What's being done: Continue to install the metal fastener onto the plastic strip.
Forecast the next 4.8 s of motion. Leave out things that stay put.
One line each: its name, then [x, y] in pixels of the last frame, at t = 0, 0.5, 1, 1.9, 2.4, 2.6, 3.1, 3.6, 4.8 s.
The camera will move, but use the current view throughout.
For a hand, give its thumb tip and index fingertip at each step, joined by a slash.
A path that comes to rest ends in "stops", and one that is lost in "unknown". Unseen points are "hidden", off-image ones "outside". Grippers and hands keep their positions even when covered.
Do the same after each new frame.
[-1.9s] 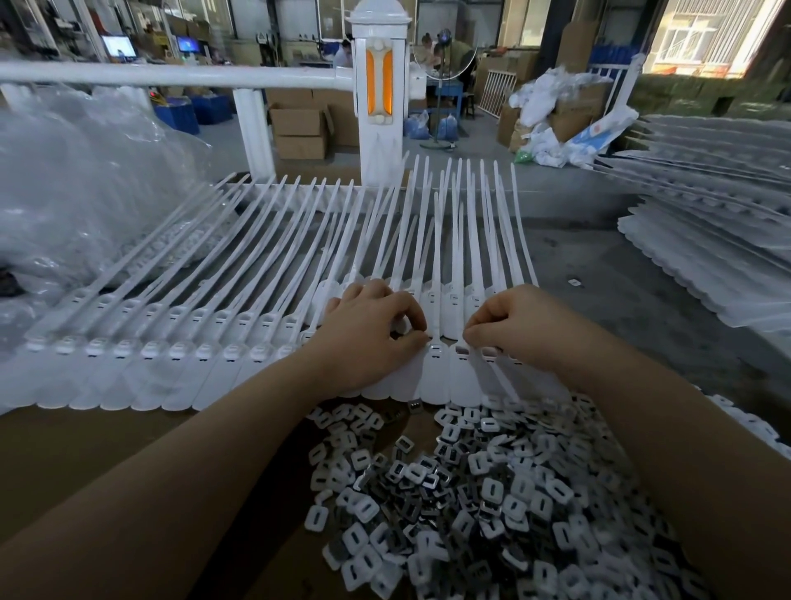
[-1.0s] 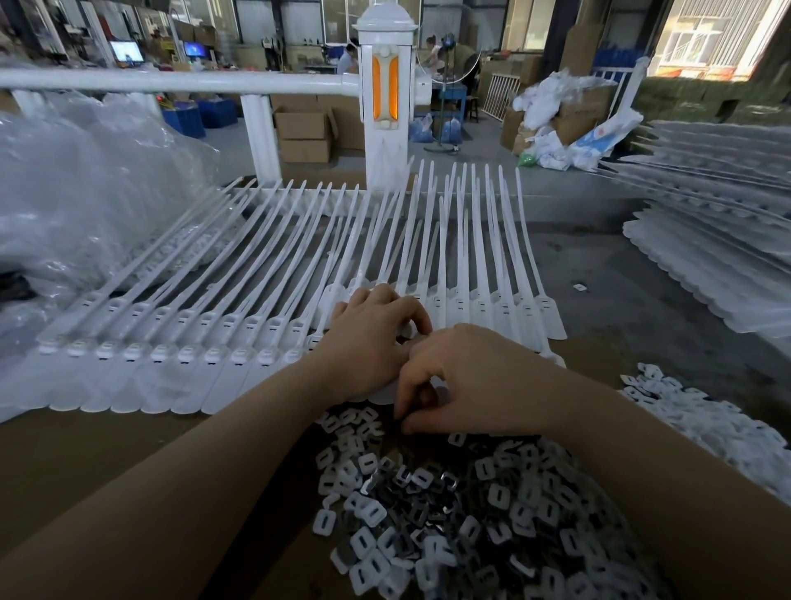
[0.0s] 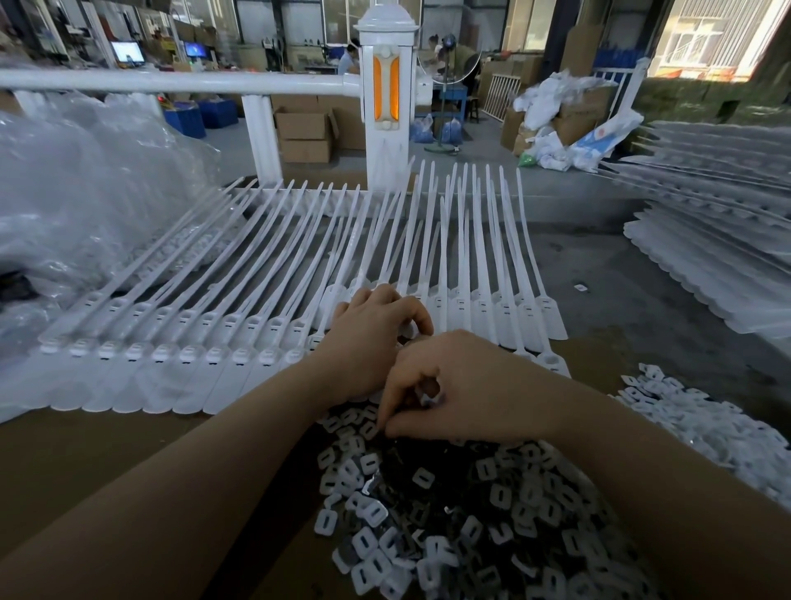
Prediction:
white plastic seal strip sheet: [445, 307] [451, 291] stops
small metal fastener: [379, 429] [448, 312] [446, 312] [439, 315] [438, 314] [435, 316] [443, 317] [452, 317] [499, 361]
left hand: [423, 346]/[432, 328] [433, 311]/[441, 313] [443, 310]/[444, 317] [431, 312]/[440, 318] [433, 311]/[442, 321] [427, 309]/[438, 325] [441, 308]/[441, 328] [451, 317]/[442, 330] [506, 356]/[480, 347]
right hand: [381, 425]/[373, 423] [451, 304]/[445, 308] [453, 312]/[441, 309] [446, 312]/[438, 304] [445, 314]/[438, 305] [443, 314]/[436, 308] [461, 317]/[452, 319] [456, 314]/[449, 321] [512, 285]/[517, 272]

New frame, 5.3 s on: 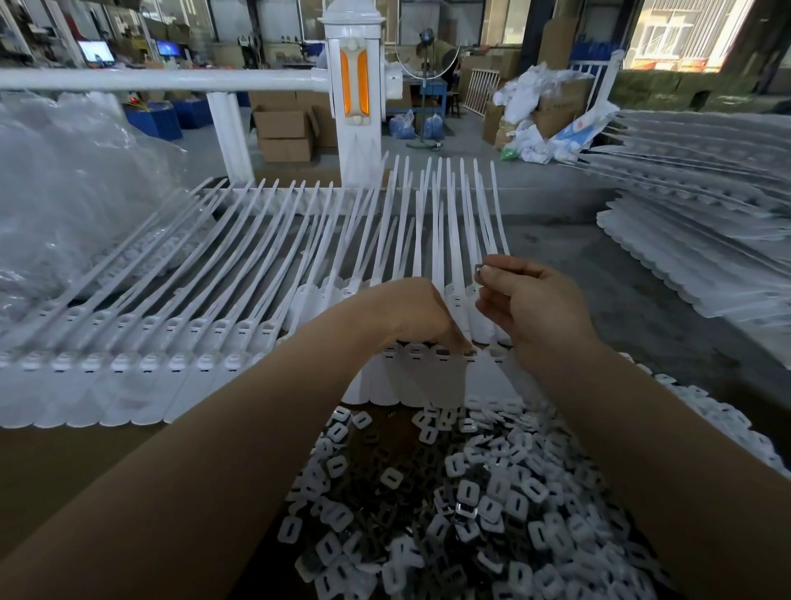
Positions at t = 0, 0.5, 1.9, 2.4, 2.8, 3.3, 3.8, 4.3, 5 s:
small metal fastener: [478, 268] [458, 274] [501, 353] [499, 351] hidden hidden hidden hidden hidden
small metal fastener: hidden hidden hidden hidden hidden [373, 403] [451, 280] [454, 281] [527, 353]
left hand: [476, 347]/[456, 342] [457, 269]/[459, 277] [506, 346]/[490, 345] [460, 296]/[463, 302] [426, 294]/[429, 299] [427, 294]/[430, 298] [442, 270]/[452, 277] [448, 276]/[449, 286] [529, 333]/[518, 346]
right hand: [480, 271]/[485, 261] [471, 279]/[471, 266] [516, 276]/[512, 274] [491, 267]/[487, 260] [376, 423]/[363, 414] [368, 395]/[365, 401] [450, 280]/[445, 294] [459, 273]/[452, 286] [530, 283]/[527, 282]

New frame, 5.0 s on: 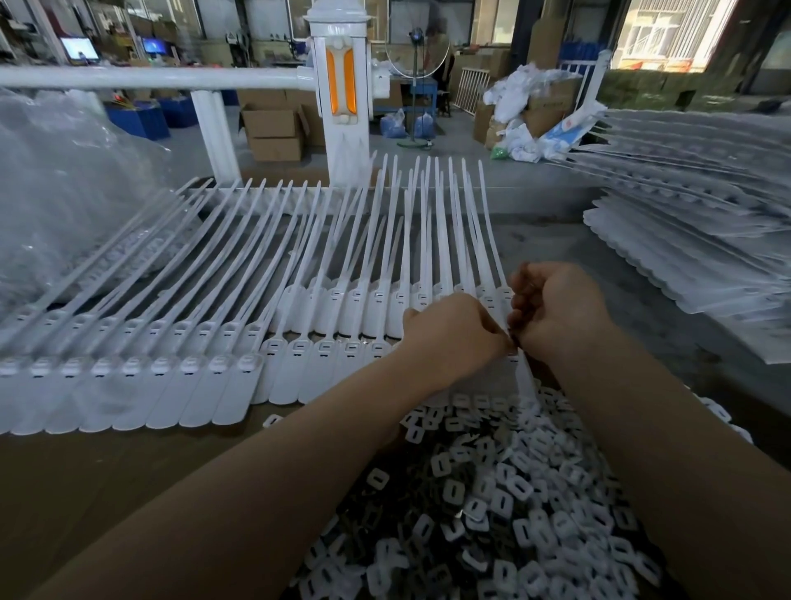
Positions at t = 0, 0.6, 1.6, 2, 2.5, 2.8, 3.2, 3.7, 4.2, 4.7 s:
small white fastener cap: hidden hidden hidden [419, 300] [424, 296] [426, 300] [433, 347] [433, 350] [434, 352] hidden
left hand: [513, 332]/[503, 344] [503, 339]/[517, 341] [433, 319]/[436, 322] [413, 304]/[414, 307] [415, 290]/[416, 299] [425, 301]/[417, 306] [439, 334]/[434, 333] [438, 339]/[428, 338] [437, 350]/[424, 334] [487, 387]/[495, 377]
right hand: [514, 282]/[511, 280] [516, 279]/[513, 276] [472, 262]/[462, 263] [419, 315]/[419, 299] [428, 285]/[429, 293] [426, 288]/[425, 295] [451, 282]/[439, 288] [450, 281]/[437, 288] [446, 282]/[435, 288] [457, 274]/[442, 279]

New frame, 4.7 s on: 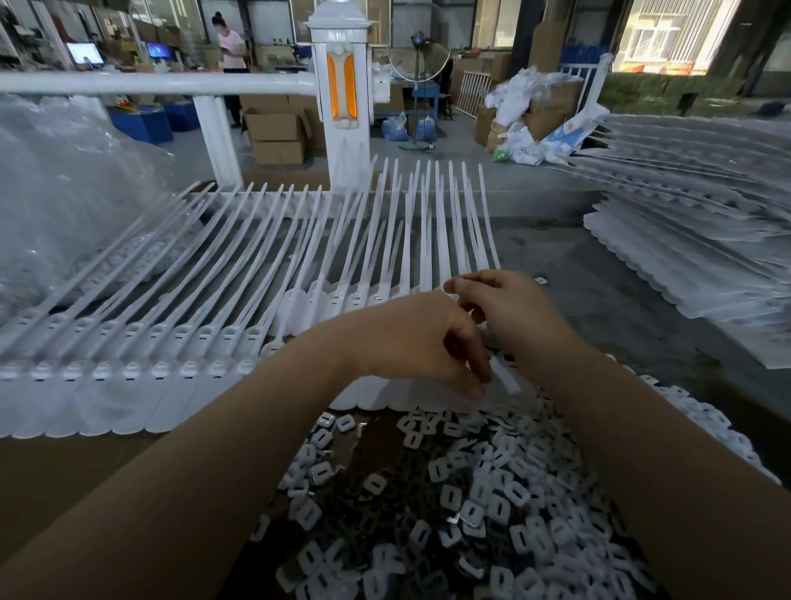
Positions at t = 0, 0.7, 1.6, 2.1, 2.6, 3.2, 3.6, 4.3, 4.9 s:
small white fastener cap: hidden [428, 310] [437, 304] [459, 354] [458, 356] hidden hidden hidden hidden
left hand: [487, 392]/[494, 382] [422, 318]/[422, 315] [434, 310]/[428, 316] [458, 341]/[456, 347] [463, 355]/[446, 343] [516, 400]/[524, 392] [514, 407]/[513, 396] [435, 303]/[426, 289] [443, 302]/[441, 312]
right hand: [457, 278]/[442, 283] [442, 290]/[436, 300] [441, 286]/[437, 293] [462, 275]/[449, 282] [459, 275]/[447, 282] [468, 274]/[454, 277] [472, 277]/[456, 277] [439, 292]/[439, 303] [454, 283]/[449, 289]

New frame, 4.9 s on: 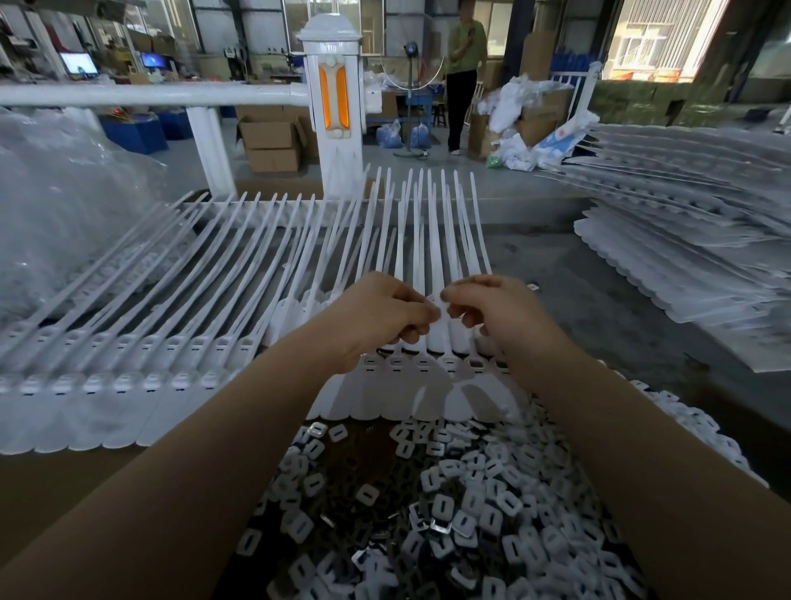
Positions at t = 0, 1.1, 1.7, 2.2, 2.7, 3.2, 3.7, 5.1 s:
small white fastener cap: [441, 306] [478, 360] hidden hidden hidden hidden hidden hidden
small white fastener cap: hidden hidden hidden [479, 353] [436, 301] [477, 329] [507, 362] [504, 365]
left hand: [435, 309]/[432, 319] [483, 352]/[463, 350] [503, 406]/[512, 397] [480, 349]/[482, 348] [432, 305]/[428, 308] [475, 324]/[473, 327] [510, 346]/[504, 351] [489, 361]/[510, 355]
right hand: [445, 290]/[441, 295] [465, 277]/[459, 283] [468, 275]/[459, 282] [465, 277]/[458, 282] [440, 294]/[437, 304] [480, 279]/[472, 287] [489, 280]/[479, 283] [488, 279]/[478, 284]

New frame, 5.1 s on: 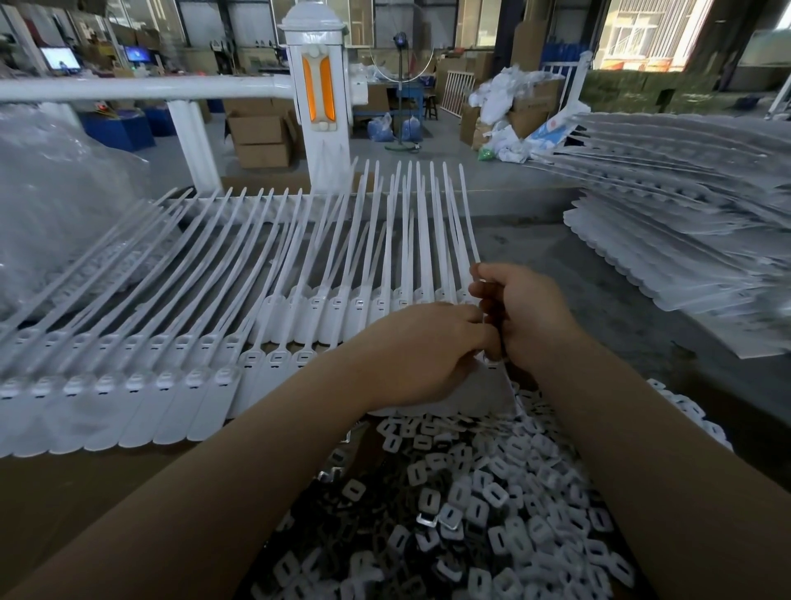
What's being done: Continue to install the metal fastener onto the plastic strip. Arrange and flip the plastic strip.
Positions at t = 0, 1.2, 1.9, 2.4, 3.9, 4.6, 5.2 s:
white plastic seal strip sheet: [389, 301] [388, 299] [387, 304] [391, 303] [391, 268] [390, 274] [371, 267]
white plastic seal strip sheet with caps: [136, 330] [136, 330] [136, 330] [136, 330] [136, 330] [136, 330] [147, 310]
left hand: [476, 355]/[496, 348] [481, 357]/[502, 350] [358, 426]/[372, 337] [366, 431]/[372, 342] [381, 366]/[376, 282] [396, 333]/[373, 290] [263, 374]/[208, 349]
right hand: [474, 273]/[464, 278] [475, 273]/[464, 278] [476, 277]/[467, 280] [481, 275]/[472, 281] [472, 279]/[474, 233] [393, 335]/[384, 296] [399, 327]/[385, 309]

